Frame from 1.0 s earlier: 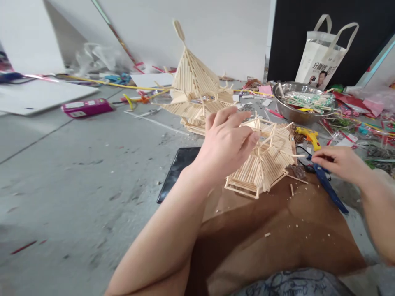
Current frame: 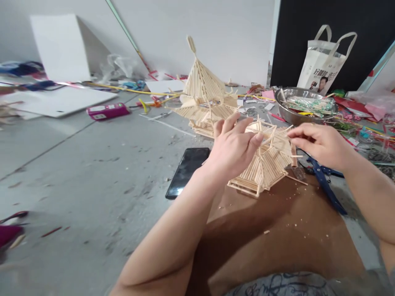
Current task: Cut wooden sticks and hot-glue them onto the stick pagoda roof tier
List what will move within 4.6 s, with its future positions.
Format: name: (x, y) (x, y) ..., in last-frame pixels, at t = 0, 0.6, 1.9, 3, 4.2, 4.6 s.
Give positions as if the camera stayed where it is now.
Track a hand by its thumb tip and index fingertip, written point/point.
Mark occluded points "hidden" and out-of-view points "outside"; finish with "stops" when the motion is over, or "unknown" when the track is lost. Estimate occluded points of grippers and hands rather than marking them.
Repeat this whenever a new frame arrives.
short wooden stick: (288, 132) (263, 129) (260, 132) stops
right hand: (291, 143)/(284, 141) (266, 132)/(261, 130) (264, 137)/(262, 130) (264, 128)/(271, 131) stops

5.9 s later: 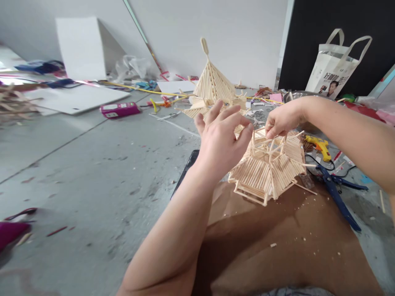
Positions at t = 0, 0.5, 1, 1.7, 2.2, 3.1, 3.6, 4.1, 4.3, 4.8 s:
left hand: (250, 126)/(251, 131) (249, 127)/(250, 131) (248, 128)/(251, 132) (246, 128)/(250, 134) (247, 128)/(250, 136) (245, 132)/(254, 134) stops
right hand: (267, 140)/(279, 140) (263, 140)/(274, 141) (262, 141)/(269, 136) (261, 135)/(266, 139) (262, 131)/(267, 133) (262, 133)/(265, 135) stops

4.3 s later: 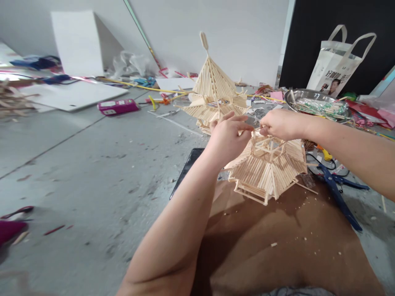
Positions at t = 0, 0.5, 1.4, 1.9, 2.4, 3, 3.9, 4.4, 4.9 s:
short wooden stick: (257, 129) (258, 129) (258, 129) (257, 128) (271, 129) (272, 131) (276, 137) (280, 139) (283, 142)
left hand: (247, 132)/(257, 134) (247, 132)/(256, 133) (247, 132)/(256, 134) (247, 132)/(254, 134) (264, 138)/(269, 134) (264, 139)/(270, 136) (275, 138)/(275, 140) (273, 141)/(272, 149) (277, 139)/(274, 146)
right hand: (264, 132)/(266, 137) (264, 132)/(266, 136) (265, 132)/(266, 136) (262, 132)/(266, 137) (273, 126)/(274, 133) (270, 128)/(266, 135) (282, 138)/(283, 139) (280, 143)/(272, 133) (280, 143)/(270, 122)

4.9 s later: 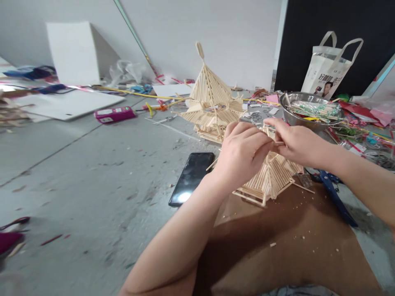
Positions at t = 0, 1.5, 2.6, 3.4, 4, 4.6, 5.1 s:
short wooden stick: (277, 144) (277, 137) (271, 139) (282, 133) (319, 199) (304, 211) (303, 212)
left hand: (271, 141)/(269, 148) (263, 134)/(261, 142) (263, 135)/(261, 141) (274, 133)/(278, 139) (321, 206)/(321, 206) (303, 218)/(303, 215) (302, 216)/(301, 217)
right hand: (274, 145)/(265, 125) (283, 140)/(283, 142) (275, 141)/(278, 146) (287, 140)/(286, 143) (319, 209)/(312, 211) (329, 190)/(333, 184) unknown

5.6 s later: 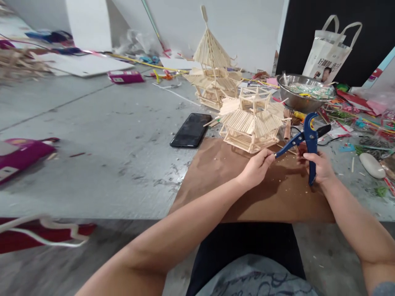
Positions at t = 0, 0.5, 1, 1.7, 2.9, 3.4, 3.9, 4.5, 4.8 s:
blue cutting pliers: (309, 141) (318, 142) (288, 156) (286, 159) stops
left hand: (274, 156)/(274, 162) (281, 156)/(276, 162) (279, 156)/(274, 160) (278, 160)/(276, 164) (274, 160)/(274, 166) (279, 162)/(274, 168) (281, 163)/(274, 171) (273, 159)/(278, 163) (281, 159)/(274, 168)
right hand: (303, 155)/(301, 149) (306, 155)/(297, 146) (292, 169)/(288, 151) (291, 171)/(286, 154) (289, 171)/(287, 155) (289, 171)/(286, 155) (293, 173)/(285, 154) stops

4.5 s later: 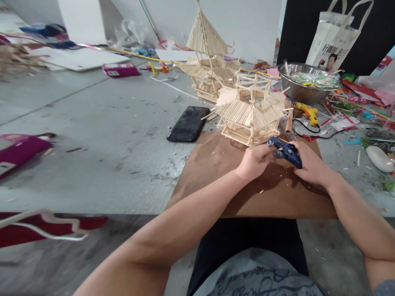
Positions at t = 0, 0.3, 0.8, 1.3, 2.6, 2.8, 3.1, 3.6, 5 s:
left hand: (274, 152)/(278, 156) (281, 152)/(274, 162) (270, 154)/(275, 158) (277, 156)/(276, 161) (281, 153)/(274, 159) (275, 153)/(275, 160) (272, 151)/(277, 153) (269, 149)/(277, 148) (273, 156)/(278, 162)

